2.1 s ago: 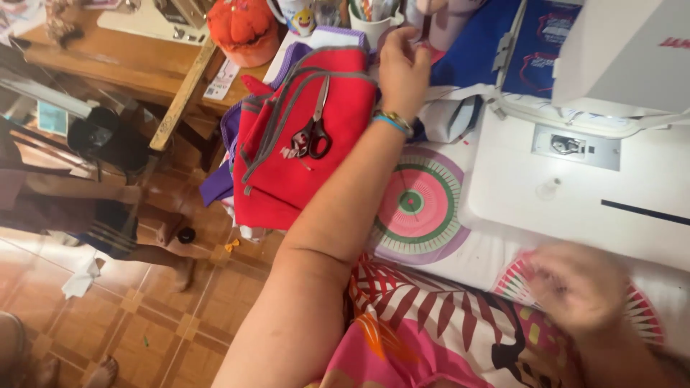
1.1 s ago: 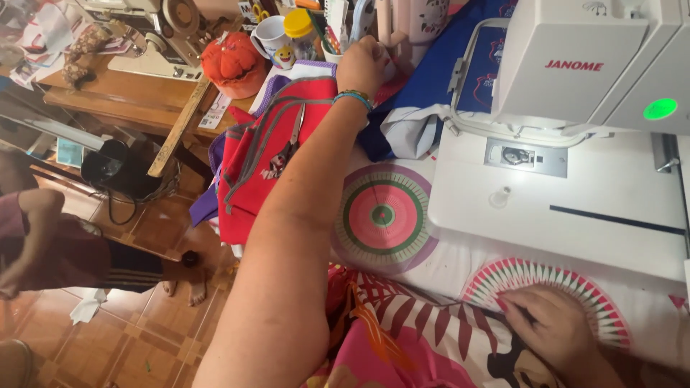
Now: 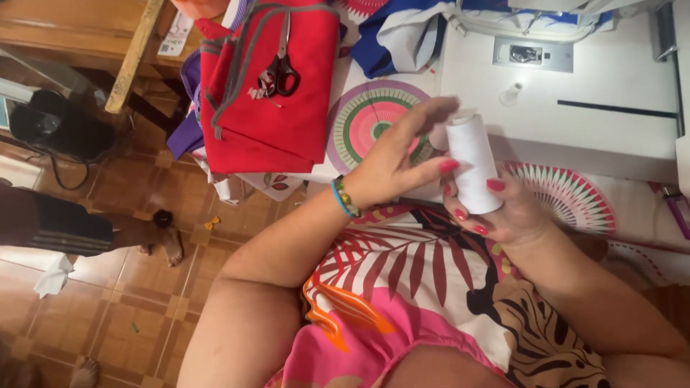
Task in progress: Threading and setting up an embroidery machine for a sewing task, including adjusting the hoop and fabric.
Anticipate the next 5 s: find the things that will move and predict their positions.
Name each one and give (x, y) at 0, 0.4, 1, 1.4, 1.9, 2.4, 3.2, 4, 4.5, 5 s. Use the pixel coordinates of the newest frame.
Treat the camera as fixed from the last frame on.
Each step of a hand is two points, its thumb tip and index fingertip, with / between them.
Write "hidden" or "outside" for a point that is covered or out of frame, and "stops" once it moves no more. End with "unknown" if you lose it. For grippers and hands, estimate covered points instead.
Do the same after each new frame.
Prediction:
white thread spool: (472, 162) (471, 168) (473, 188) (469, 192) (455, 193) (426, 166) (386, 128) stops
small clear bobbin: (512, 93) (512, 93) (512, 93) (512, 93) (512, 93) (512, 93) (512, 93) (512, 93) (477, 123) (416, 175)
left hand: (452, 165)/(450, 101) (457, 161)/(443, 177) (399, 110)/(394, 132) (457, 204)/(452, 166) (432, 151)/(433, 160) (424, 107)/(439, 101) (388, 80)/(390, 69) (478, 114)/(480, 79) (503, 88)/(510, 96) (417, 188)/(423, 167)
right hand: (487, 178)/(448, 167) (486, 185)/(441, 171) (490, 197)/(436, 179) (471, 207)/(435, 165) (448, 218)/(428, 166) (377, 151)/(384, 118) (425, 29)/(426, 26) (615, 263)/(589, 302) (602, 270)/(605, 290) (536, 271)/(550, 315)

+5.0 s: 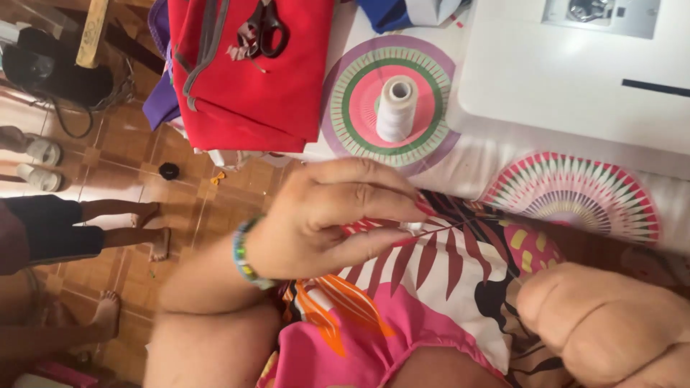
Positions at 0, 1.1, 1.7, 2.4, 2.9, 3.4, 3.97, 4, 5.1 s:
small clear bobbin: (414, 225) (400, 194) (396, 197) (400, 190) (402, 196) (405, 201) (392, 186) (394, 186) (407, 222)
left hand: (416, 234)/(426, 209) (397, 206)/(397, 173) (394, 207)/(397, 188) (401, 199)/(399, 178) (402, 199)/(401, 181) (404, 206)/(404, 191) (387, 189)/(390, 174) (388, 192)/(391, 175) (404, 228)/(413, 204)
right hand: (558, 332)/outside (412, 189)/(411, 183) (418, 186)/(418, 182) (406, 215)/(405, 213) (393, 212)/(402, 212) (425, 182)/(418, 175) (429, 183)/(425, 182) (431, 183)/(427, 182) (417, 188)/(419, 185)

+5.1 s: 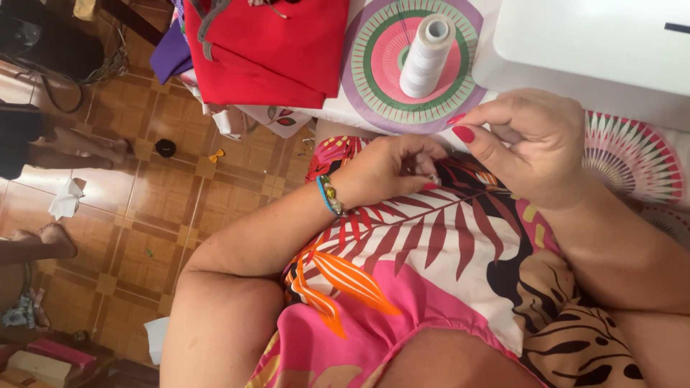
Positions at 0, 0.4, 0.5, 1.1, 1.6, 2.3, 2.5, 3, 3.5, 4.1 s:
small clear bobbin: (434, 179) (429, 181) (431, 181) (434, 187) (456, 173) (458, 177) (473, 162) (482, 149) (477, 149) (475, 154)
left hand: (431, 185)/(443, 159) (422, 186)/(430, 176) (423, 187)/(430, 175) (429, 193)/(438, 181) (451, 185)/(465, 157) (452, 185)/(467, 157) (466, 173)/(480, 131) (473, 160)/(485, 120) (469, 162)/(482, 135) (473, 162)/(478, 135)
right hand: (463, 128)/(464, 126) (485, 107)/(485, 106) (488, 110)/(489, 102) (572, 94)/(575, 87) (566, 111)/(574, 95) (577, 105)/(581, 99) (558, 116)/(564, 103) (510, 141)/(510, 129) (506, 143)/(507, 132) (486, 150)/(487, 142)

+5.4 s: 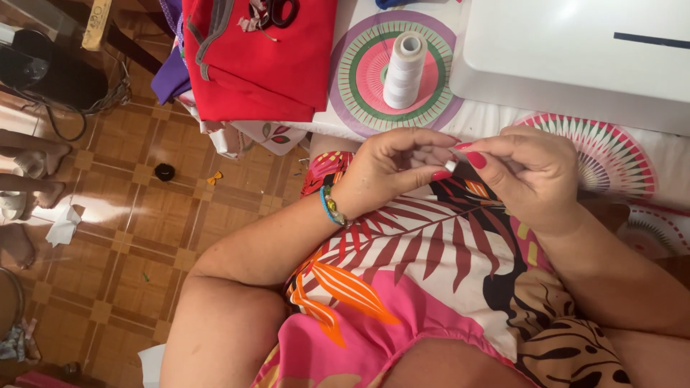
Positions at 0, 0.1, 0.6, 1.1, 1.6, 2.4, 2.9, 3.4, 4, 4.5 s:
small clear bobbin: (450, 166) (448, 164) (448, 166) (445, 166) (443, 163) (449, 166) (444, 151) (450, 169) (450, 171) (439, 138)
left hand: (441, 176)/(453, 143) (440, 175)/(450, 145) (440, 177)/(451, 144) (438, 176)/(447, 151) (438, 172)/(441, 153) (448, 173)/(447, 152) (447, 160)/(445, 140) (450, 174)/(451, 158) (448, 179)/(449, 162) (442, 152)/(441, 131)
right hand: (473, 156)/(468, 151) (474, 156)/(468, 151) (471, 156)/(466, 151) (474, 157)/(470, 153) (473, 157)/(469, 153) (470, 159)/(459, 158) (441, 186)/(435, 176) (464, 157)/(456, 154) (466, 153)/(460, 167) (441, 171)/(432, 168)

